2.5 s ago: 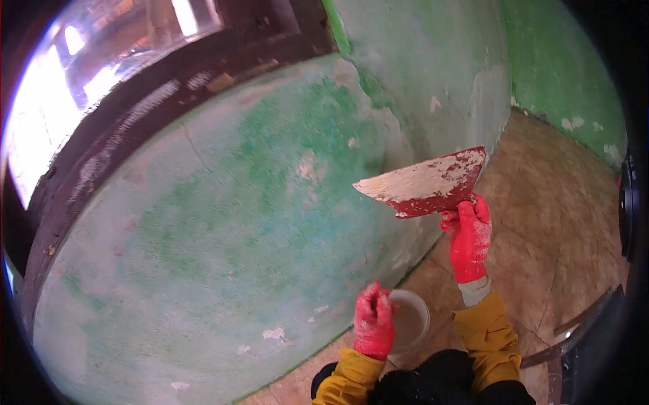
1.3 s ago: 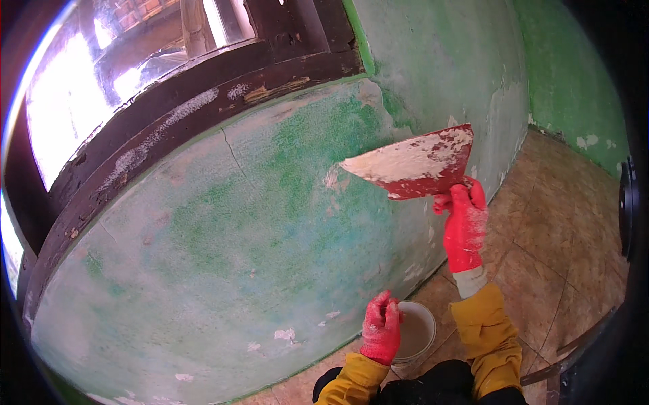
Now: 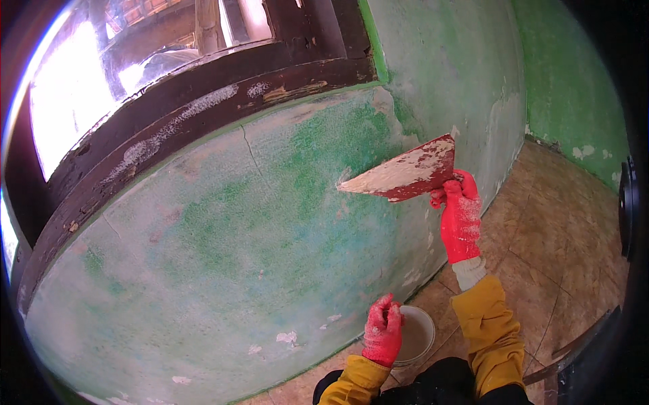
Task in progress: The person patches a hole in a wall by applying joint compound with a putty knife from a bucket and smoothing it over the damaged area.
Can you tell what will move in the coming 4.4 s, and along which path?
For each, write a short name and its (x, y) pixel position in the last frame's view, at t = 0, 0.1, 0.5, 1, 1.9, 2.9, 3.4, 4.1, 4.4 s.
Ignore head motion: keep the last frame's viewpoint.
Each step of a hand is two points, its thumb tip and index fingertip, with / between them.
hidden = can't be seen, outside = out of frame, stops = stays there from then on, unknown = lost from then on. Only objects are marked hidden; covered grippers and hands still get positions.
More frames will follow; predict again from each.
wide red putty knife: (409, 172) (410, 171) (417, 177) (424, 171) (396, 275) (384, 280) (381, 289) (381, 315) (379, 315)
left hand: (394, 309)/(389, 298) (394, 309)/(389, 298) (396, 309)/(391, 298) (387, 303)/(382, 293) (336, 314)/(335, 313) (351, 325)/(347, 315) (352, 324)/(348, 316) (350, 327)/(347, 317) (348, 329)/(346, 317)
right hand: (449, 181)/(446, 174) (450, 180)/(446, 173) (453, 187)/(450, 180) (457, 186)/(453, 179) (426, 281)/(424, 280) (407, 297)/(407, 287) (408, 304)/(407, 295) (414, 317)/(411, 309) (414, 318)/(408, 307)

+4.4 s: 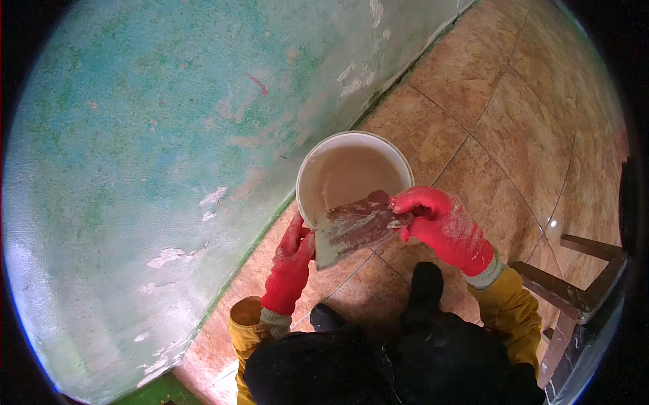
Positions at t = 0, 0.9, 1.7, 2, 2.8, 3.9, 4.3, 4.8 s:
wide red putty knife: (352, 227) (358, 197) (344, 189) (359, 199) (360, 197) (353, 202) (359, 208) (355, 207)
right hand: (413, 223)/(401, 209) (398, 192)/(393, 152) (370, 176)/(365, 167) (393, 179)/(392, 171) (403, 174)/(397, 166) (402, 186)/(393, 172) (408, 194)/(400, 184) (413, 197)/(403, 179)

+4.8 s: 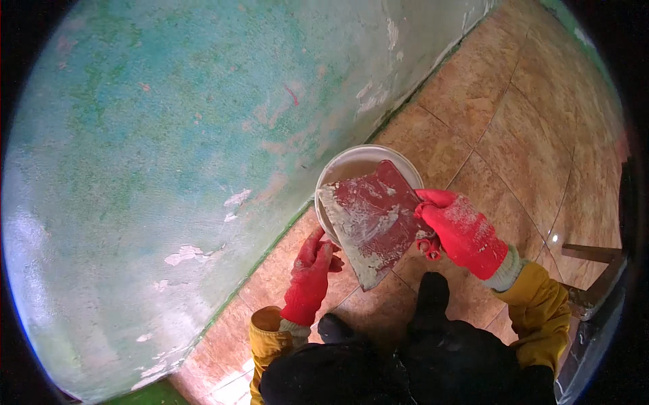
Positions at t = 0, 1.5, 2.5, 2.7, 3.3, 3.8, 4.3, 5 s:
wide red putty knife: (372, 220) outside outside outside outside outside outside outside
left hand: (326, 245)/(325, 229) (309, 316)/(325, 287) (320, 278)/(323, 256) (308, 277)/(312, 252) (230, 129)/(163, 86) (290, 106)/(205, 53) unknown

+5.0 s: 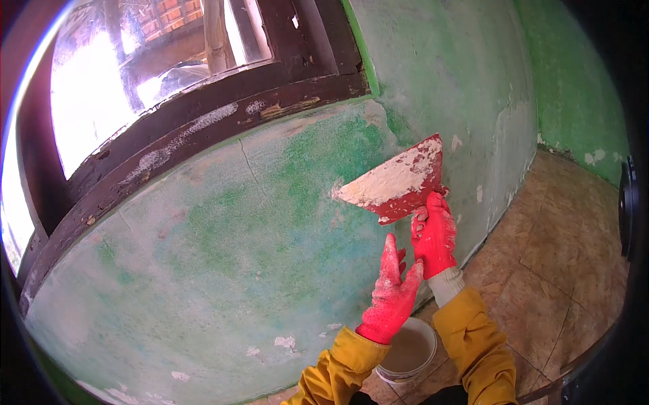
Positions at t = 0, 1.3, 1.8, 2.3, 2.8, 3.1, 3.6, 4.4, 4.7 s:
wide red putty knife: (398, 182) (429, 191) (419, 201) (384, 201) (383, 207) (383, 202) (386, 206) (384, 204) (390, 192)
left hand: (418, 266)/(388, 238) (395, 262)/(398, 254) (408, 276)/(415, 269) (408, 280)/(415, 274) (412, 281)/(418, 273) (410, 278)/(412, 266) (406, 273)/(399, 253) stops
right hand: (436, 193)/(429, 205) (446, 216)/(443, 214) (443, 219)/(444, 212) (434, 212)/(435, 199) (421, 215)/(419, 201) (421, 208)/(419, 195) (424, 209)/(423, 197) (421, 208)/(420, 196) (428, 201)/(428, 189)

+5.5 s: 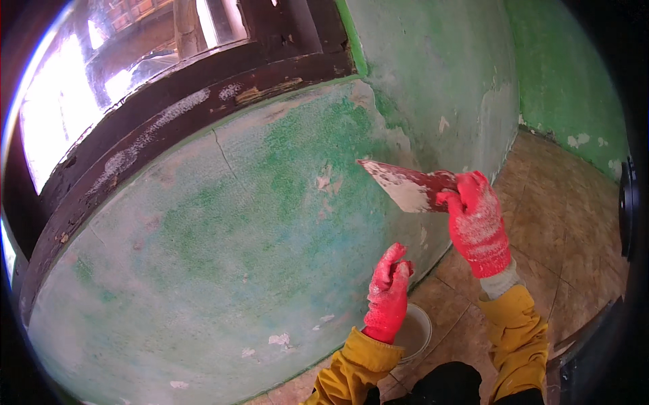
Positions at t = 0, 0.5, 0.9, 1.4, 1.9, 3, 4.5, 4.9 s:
wide red putty knife: (411, 187) (416, 214) (377, 194) (377, 182) (372, 191) (399, 179) (371, 196) (374, 177)
left hand: (401, 266)/(395, 247) (393, 270)/(400, 271) (395, 273)/(402, 271) (396, 272)/(403, 269) (396, 273)/(404, 269) (397, 274)/(404, 270) (404, 276)/(411, 273) (406, 277)/(412, 274)
right hand: (449, 195)/(452, 189) (456, 215)/(458, 209) (416, 185)/(417, 179) (415, 175)/(415, 167) (412, 183)/(411, 178) (439, 177)/(442, 171) (409, 199)/(411, 189) (415, 175)/(418, 169)

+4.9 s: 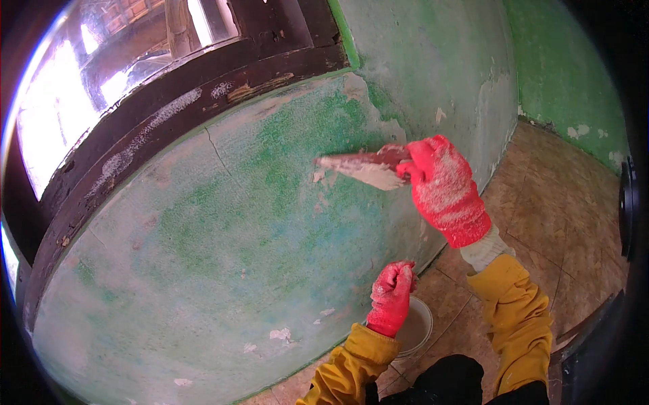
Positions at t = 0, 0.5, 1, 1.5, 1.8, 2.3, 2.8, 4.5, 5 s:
wide red putty knife: (369, 168) (454, 199) (411, 315) (407, 321) (394, 347) outside outside hidden outside
white bucket of joint compound: (409, 325) (409, 325) (397, 327) (401, 334) (387, 357) outside outside hidden outside
left hand: (406, 269)/(412, 266) (398, 278)/(396, 284) (371, 330)/(358, 333) (379, 343)/(375, 346) (360, 377)/(353, 379) outside outside unknown
right hand: (410, 166)/(414, 159) (488, 213)/(491, 211) (438, 317)/(440, 313) (432, 319)/(435, 317) (422, 330)/(416, 329) outside outside unknown

